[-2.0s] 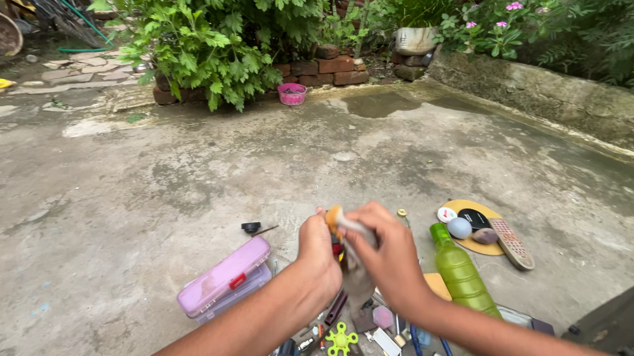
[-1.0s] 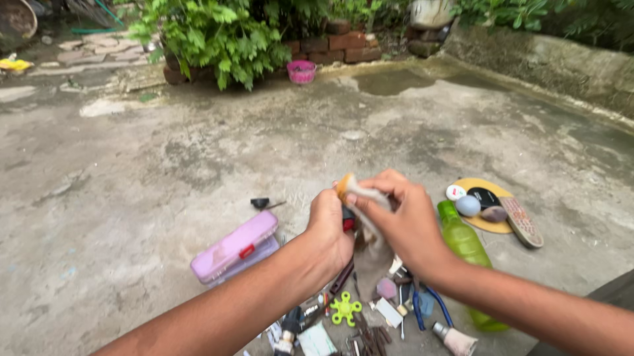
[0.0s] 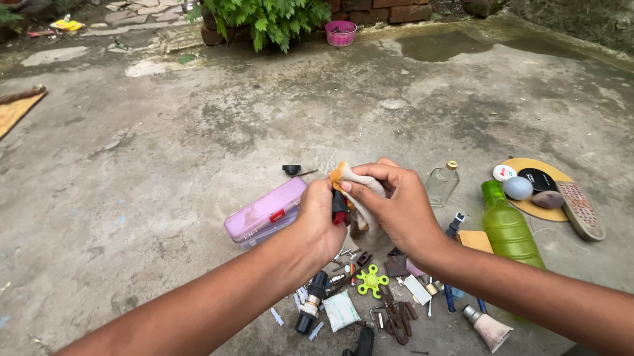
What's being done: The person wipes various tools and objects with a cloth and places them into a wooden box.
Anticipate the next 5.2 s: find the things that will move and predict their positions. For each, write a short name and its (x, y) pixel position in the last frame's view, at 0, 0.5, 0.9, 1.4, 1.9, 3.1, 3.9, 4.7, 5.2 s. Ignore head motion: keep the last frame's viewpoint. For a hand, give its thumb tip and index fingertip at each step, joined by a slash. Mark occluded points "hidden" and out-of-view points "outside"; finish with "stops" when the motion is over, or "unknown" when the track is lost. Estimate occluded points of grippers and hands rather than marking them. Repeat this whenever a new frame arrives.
red and black bicycle light: (339, 206) (333, 204) (349, 203) (367, 205) (368, 199) (351, 221) (333, 236) (327, 207) (317, 238)
white and orange cloth: (359, 198) (353, 191) (374, 192) (390, 190) (384, 174) (372, 278) (389, 189) (318, 254) (322, 255)
left hand: (335, 182)/(343, 177) (334, 180)/(345, 176) (348, 182)/(356, 179) (368, 176)/(377, 177) (365, 175)/(377, 173) (349, 194)/(361, 197) (333, 189)/(346, 217) (309, 177)/(335, 200) (306, 183)/(330, 200)
right hand: (346, 188)/(343, 183) (343, 184)/(344, 176) (362, 177)/(367, 168) (376, 177)/(381, 168) (375, 171)/(376, 163) (360, 240)/(363, 232) (388, 174)/(383, 168) (312, 270)/(305, 240) (319, 269)/(310, 238)

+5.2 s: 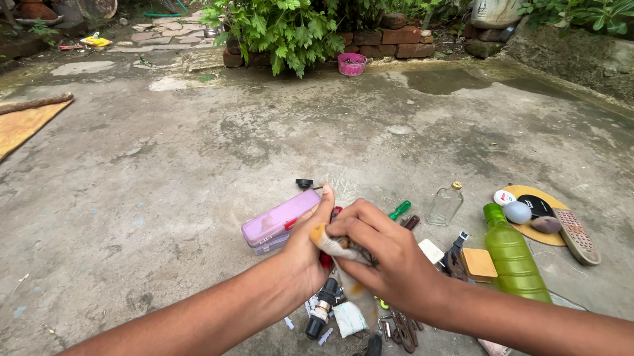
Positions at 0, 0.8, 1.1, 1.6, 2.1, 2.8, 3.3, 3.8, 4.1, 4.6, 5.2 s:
red and black bicycle light: (330, 240) (342, 239) (358, 242) (363, 247) (364, 243) (376, 231) (368, 230) (385, 242) (387, 245) (463, 227) outside
white and orange cloth: (343, 249) (374, 202) (388, 253) (389, 265) (391, 264) (400, 236) (413, 239) (430, 263) (439, 279) (548, 288) outside
left hand: (320, 190)/(342, 205) (337, 193)/(353, 214) (357, 198)/(376, 209) (352, 201)/(374, 210) (360, 187)/(377, 206) (383, 202)/(380, 191) (367, 200)/(373, 205) (369, 217)/(371, 217) (368, 222)/(370, 218) (435, 191)/(441, 204) outside
right hand: (339, 262)/(332, 234) (370, 202)/(373, 189) (380, 217)/(379, 200) (382, 225)/(379, 204) (379, 236)/(379, 217) (396, 204)/(385, 209) (407, 205)/(399, 211) (384, 223)/(395, 228) (385, 247)/(381, 240) (476, 251)/(468, 233) outside

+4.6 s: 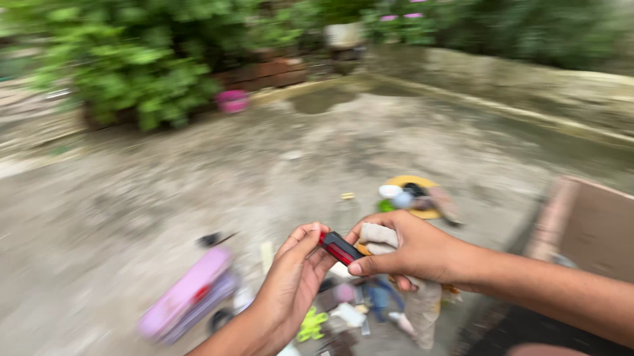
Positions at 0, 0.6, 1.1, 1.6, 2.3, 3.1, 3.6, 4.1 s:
red and black bicycle light: (342, 249) outside outside outside (594, 320) hidden hidden hidden
white and orange cloth: (411, 282) outside outside outside outside outside outside outside
left hand: (312, 223)/(322, 232) outside outside outside outside outside/(631, 257) stops
right hand: (353, 270)/(347, 253) outside outside outside (608, 337)/(608, 318) (526, 341)/(511, 326) (523, 337)/(508, 320) (528, 326)/(516, 311)

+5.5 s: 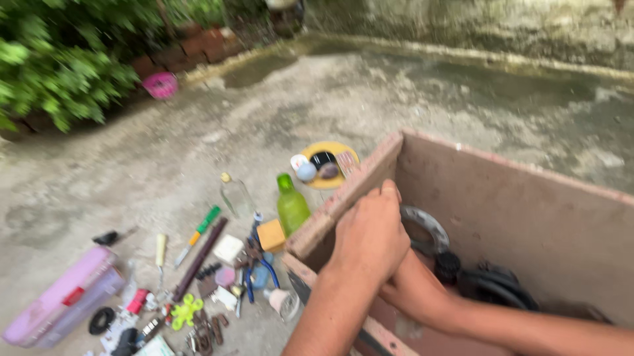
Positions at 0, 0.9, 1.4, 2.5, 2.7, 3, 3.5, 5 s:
white and orange cloth: (408, 324) (361, 285) outside outside (166, 354) (190, 342) (168, 340) hidden
left hand: (388, 215)/(389, 197) (216, 265)/(220, 250) outside (37, 321)/(46, 305) (27, 321)/(37, 303) (30, 324)/(39, 308) (24, 337)/(40, 327) (88, 324)/(99, 292)
right hand: (363, 274)/(366, 241) (320, 278)/(334, 256) (51, 305)/(72, 287) (100, 340)/(119, 320) (128, 332)/(144, 318) (143, 310)/(160, 310) (113, 330)/(129, 323) (150, 276)/(139, 271)

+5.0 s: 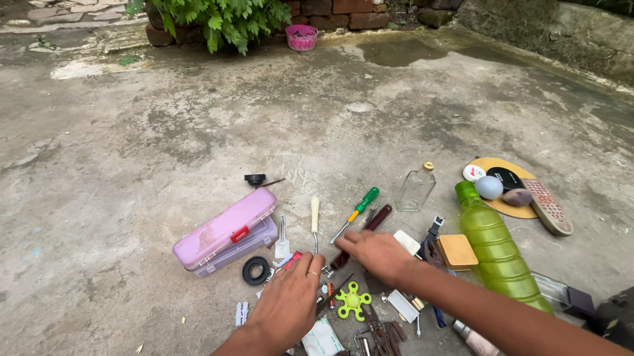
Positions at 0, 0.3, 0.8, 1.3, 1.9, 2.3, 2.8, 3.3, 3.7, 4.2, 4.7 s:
white and orange cloth: hidden hidden (392, 315) outside (384, 350) (430, 278) outside outside outside outside outside
long maroon tube: (361, 238) (352, 209) (324, 291) (313, 306) (289, 319) (265, 329) (265, 311) (210, 309) (285, 312) (274, 305) outside
left hand: (305, 294)/(317, 259) (340, 283)/(318, 234) (337, 309)/(350, 325) outside/(338, 353) outside outside (316, 339)/(291, 313) (236, 326)/(220, 304) outside/(317, 312) outside/(313, 321) outside
right hand: (355, 255)/(340, 243) (350, 205)/(358, 187) (413, 220)/(401, 234) outside outside/(335, 300) (396, 260)/(376, 221) (331, 343)/(327, 261) (408, 300)/(406, 315) (365, 302)/(352, 299) outside/(342, 324) outside/(350, 343)

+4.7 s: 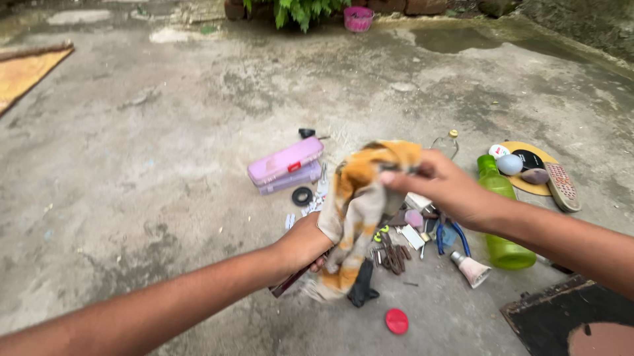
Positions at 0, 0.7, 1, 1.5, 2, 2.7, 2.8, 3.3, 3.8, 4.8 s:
white and orange cloth: (359, 213) (370, 257) (369, 254) (382, 279) (388, 302) (413, 309) (428, 289) (400, 318) (426, 277) hidden
long maroon tube: (322, 259) (341, 260) (347, 242) (353, 257) (375, 260) (383, 254) (382, 249) (375, 255) (367, 262) (383, 248)
left hand: (346, 224)/(341, 241) (359, 267)/(356, 267) (373, 245)/(363, 239) (381, 245)/(356, 267) (388, 265)/(375, 270) (394, 264)/(373, 268) (391, 262)/(372, 262) (374, 266)/(366, 238) (375, 270)/(359, 267) (379, 264)/(367, 253)
right hand: (385, 181)/(373, 182) (388, 259)/(377, 244) (390, 257)/(389, 216) (373, 263)/(357, 214) (367, 279)/(359, 222) (395, 262)/(382, 226) (408, 251)/(399, 218) (376, 270)/(370, 212) (403, 245)/(383, 210) (396, 256)/(377, 225)

